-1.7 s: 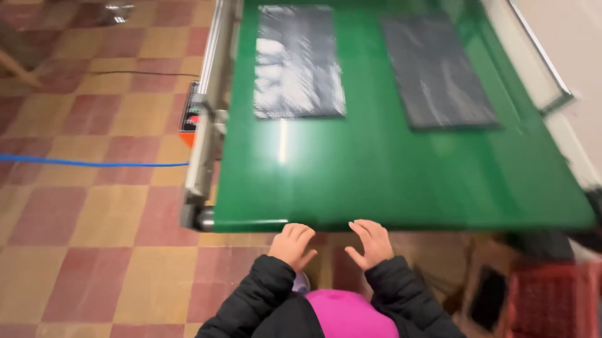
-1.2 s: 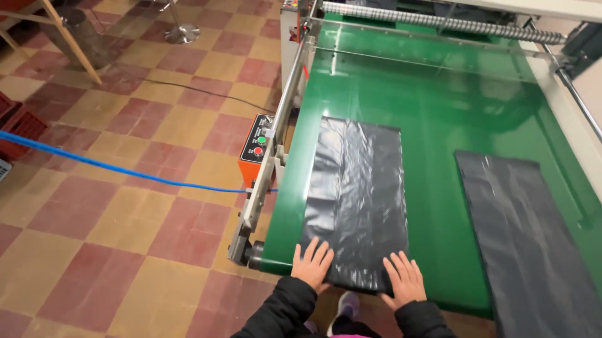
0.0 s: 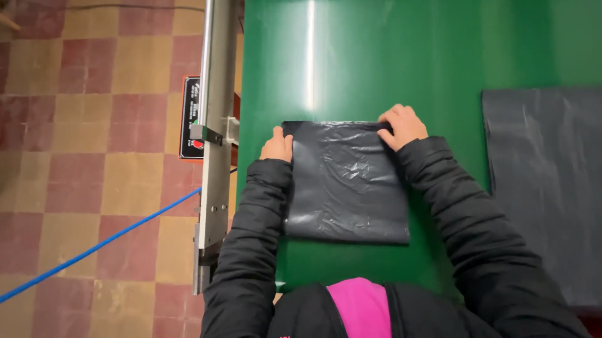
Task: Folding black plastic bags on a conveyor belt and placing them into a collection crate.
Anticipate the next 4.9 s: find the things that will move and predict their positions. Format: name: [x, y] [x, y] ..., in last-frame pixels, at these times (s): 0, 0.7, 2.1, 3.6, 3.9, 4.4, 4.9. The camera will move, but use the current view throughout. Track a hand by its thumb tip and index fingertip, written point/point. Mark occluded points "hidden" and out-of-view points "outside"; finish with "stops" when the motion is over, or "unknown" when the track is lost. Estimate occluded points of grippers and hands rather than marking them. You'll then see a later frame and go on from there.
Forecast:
black plastic bag: [345, 181] [351, 163] [400, 182] [375, 230] stops
black plastic bag: [547, 178] [547, 178] [547, 178] [495, 160] [492, 156] [518, 162] [542, 170]
left hand: [291, 135]/[280, 132] [261, 148]/[300, 140] [369, 156]/[354, 155] [427, 123]/[418, 116] [458, 137]/[437, 125] [432, 157]/[430, 148] [492, 215]/[491, 217]
right hand: [381, 128]/[383, 123] [388, 182]/[385, 179] [400, 191]/[393, 183] [536, 99]/[561, 68] [511, 102]/[509, 94] [566, 179]/[562, 174] [516, 225]/[512, 199]

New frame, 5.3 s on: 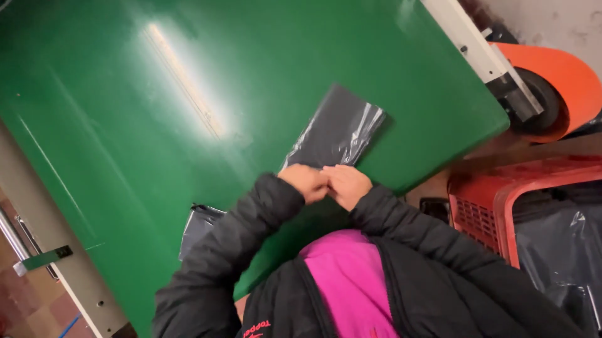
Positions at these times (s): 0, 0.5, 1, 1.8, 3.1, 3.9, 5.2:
black plastic bag: [199, 230] [199, 230] [199, 230] [251, 194] outside hidden hidden
black plastic bag: [334, 136] [351, 125] [292, 155] [260, 180] outside hidden hidden
black plastic bag: hidden hidden hidden hidden hidden [158, 138] [192, 216]
left hand: [324, 189]/[320, 187] [329, 116]/[311, 108] [272, 145]/[251, 136] [252, 172]/[244, 160] outside [253, 277]/[247, 253] [162, 181]/[156, 183]
right hand: [326, 191]/[321, 176] [368, 135]/[364, 134] [319, 159]/[324, 126] [262, 176]/[265, 143] outside [293, 288]/[295, 264] [246, 153]/[244, 139]

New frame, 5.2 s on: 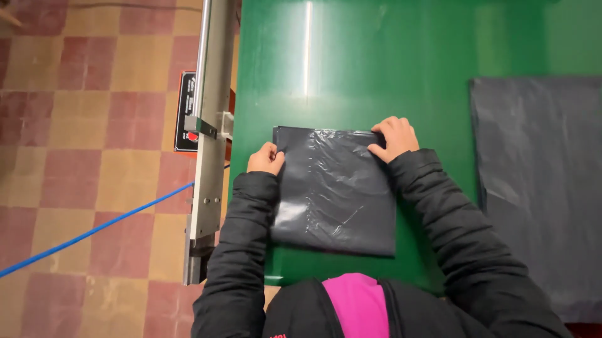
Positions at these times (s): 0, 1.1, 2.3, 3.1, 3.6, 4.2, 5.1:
black plastic bag: [334, 191] [354, 210] [417, 209] [512, 233] stops
black plastic bag: [544, 183] [544, 183] [544, 183] outside [569, 139] outside outside
left hand: [282, 152]/[275, 153] [279, 184]/[277, 166] [372, 173]/[357, 169] [600, 243]/outside [436, 105]/[424, 104] [460, 116]/[468, 119] [523, 196]/[506, 191]
right hand: [373, 143]/[376, 130] [382, 224]/[376, 219] [414, 240]/[403, 231] outside [570, 87]/[589, 69] [568, 88]/[575, 72] [506, 213]/[505, 199]

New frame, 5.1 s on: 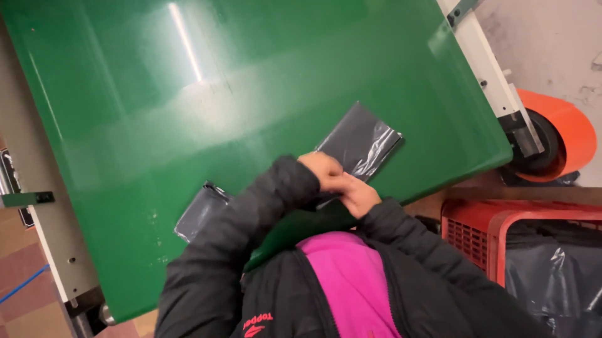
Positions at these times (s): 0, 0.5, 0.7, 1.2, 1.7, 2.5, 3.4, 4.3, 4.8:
black plastic bag: [201, 213] [201, 213] [201, 213] [201, 213] [250, 191] outside outside hidden hidden
black plastic bag: [356, 148] [378, 152] [388, 151] [263, 187] [253, 182] outside outside hidden hidden
black plastic bag: hidden hidden hidden hidden hidden hidden hidden [271, 154] [274, 218]
left hand: [342, 182]/[335, 180] [357, 137]/[341, 132] [371, 138]/[359, 132] [249, 171]/[230, 160] [246, 169]/[236, 147] [440, 270]/[447, 265] [418, 293]/[418, 285] [273, 275]/[262, 247] [236, 273]/[232, 265]
right hand: [339, 199]/[332, 188] [387, 169]/[380, 160] [395, 170]/[399, 169] [294, 192]/[298, 176] [264, 190]/[280, 165] outside outside [331, 262]/[325, 233] [352, 246]/[346, 237]

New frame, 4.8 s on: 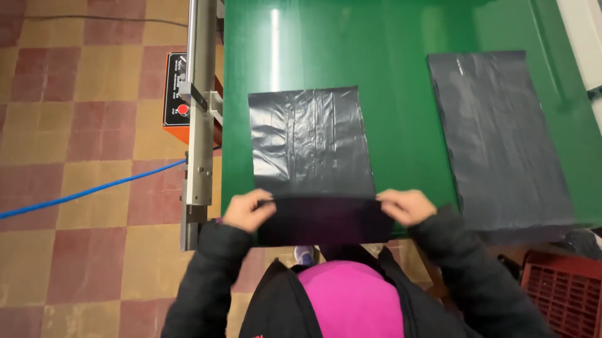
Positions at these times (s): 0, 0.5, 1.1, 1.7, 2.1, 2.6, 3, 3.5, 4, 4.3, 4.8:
black plastic bag: [315, 164] [309, 167] [299, 158] [306, 166] [333, 169] [334, 161] [301, 153] stops
black plastic bag: [499, 141] [499, 141] [499, 141] [499, 141] [499, 141] [499, 141] [499, 141] [462, 141] [419, 115] [421, 106] [417, 103]
left hand: [274, 207]/[271, 200] [259, 142]/[249, 137] [238, 151]/[273, 148] [261, 198]/[261, 187] [303, 157]/[310, 169] [310, 145]/[298, 146] [406, 199]/[421, 170] [437, 202]/[455, 196] [368, 85]/[362, 82] [372, 82]/[359, 71] [345, 93]/[374, 96]
right hand: [384, 208]/[379, 198] [337, 112]/[339, 109] [331, 143]/[329, 138] [330, 191]/[320, 177] [328, 209]/[318, 198] [350, 171]/[344, 169] [440, 222]/[435, 215] [541, 222]/[530, 212] [458, 80]/[470, 65] [439, 61]/[445, 34] [465, 100]/[462, 92]

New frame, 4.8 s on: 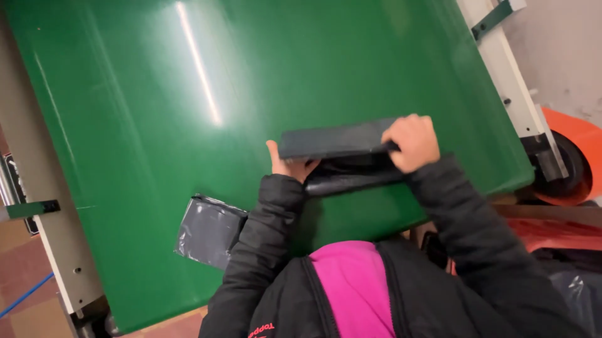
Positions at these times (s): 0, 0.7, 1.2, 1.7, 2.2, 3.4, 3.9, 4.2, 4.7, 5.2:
black plastic bag: [211, 231] [211, 231] [211, 231] [211, 231] [258, 225] outside outside outside outside hidden
black plastic bag: [343, 155] [364, 176] [389, 180] [413, 185] [269, 205] outside outside outside outside hidden
left hand: [269, 140]/[304, 135] [341, 217]/[338, 212] [359, 168]/[350, 166] [384, 207]/[379, 197] [243, 202]/[230, 195] outside/[495, 318] outside outside outside outside/[290, 331]
right hand: [391, 147]/[386, 141] [349, 227]/[343, 211] [404, 201]/[400, 188] [410, 196]/[419, 179] [283, 216]/[284, 198] outside outside outside outside outside/[340, 334]

